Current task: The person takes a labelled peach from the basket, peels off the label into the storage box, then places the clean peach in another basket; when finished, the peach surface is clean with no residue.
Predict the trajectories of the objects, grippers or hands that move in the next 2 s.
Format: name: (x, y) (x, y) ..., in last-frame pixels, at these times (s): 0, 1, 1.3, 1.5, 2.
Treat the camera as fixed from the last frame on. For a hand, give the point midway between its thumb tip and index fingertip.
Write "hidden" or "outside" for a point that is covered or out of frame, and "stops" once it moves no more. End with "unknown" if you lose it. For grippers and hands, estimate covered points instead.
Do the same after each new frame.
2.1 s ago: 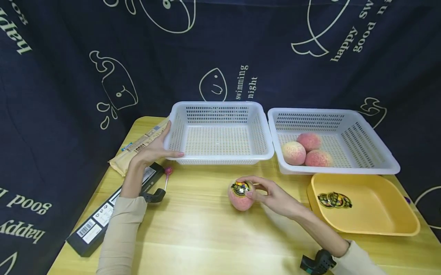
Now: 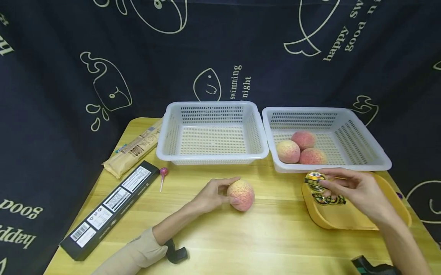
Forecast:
pink and yellow peach: (240, 196) (246, 205) (268, 151) (279, 119) hidden
round black and gold label: (316, 181) (345, 196) stops
left hand: (241, 190) (250, 196) (269, 144) (281, 115) unknown
right hand: (324, 180) (390, 141) (385, 147) (385, 148) unknown

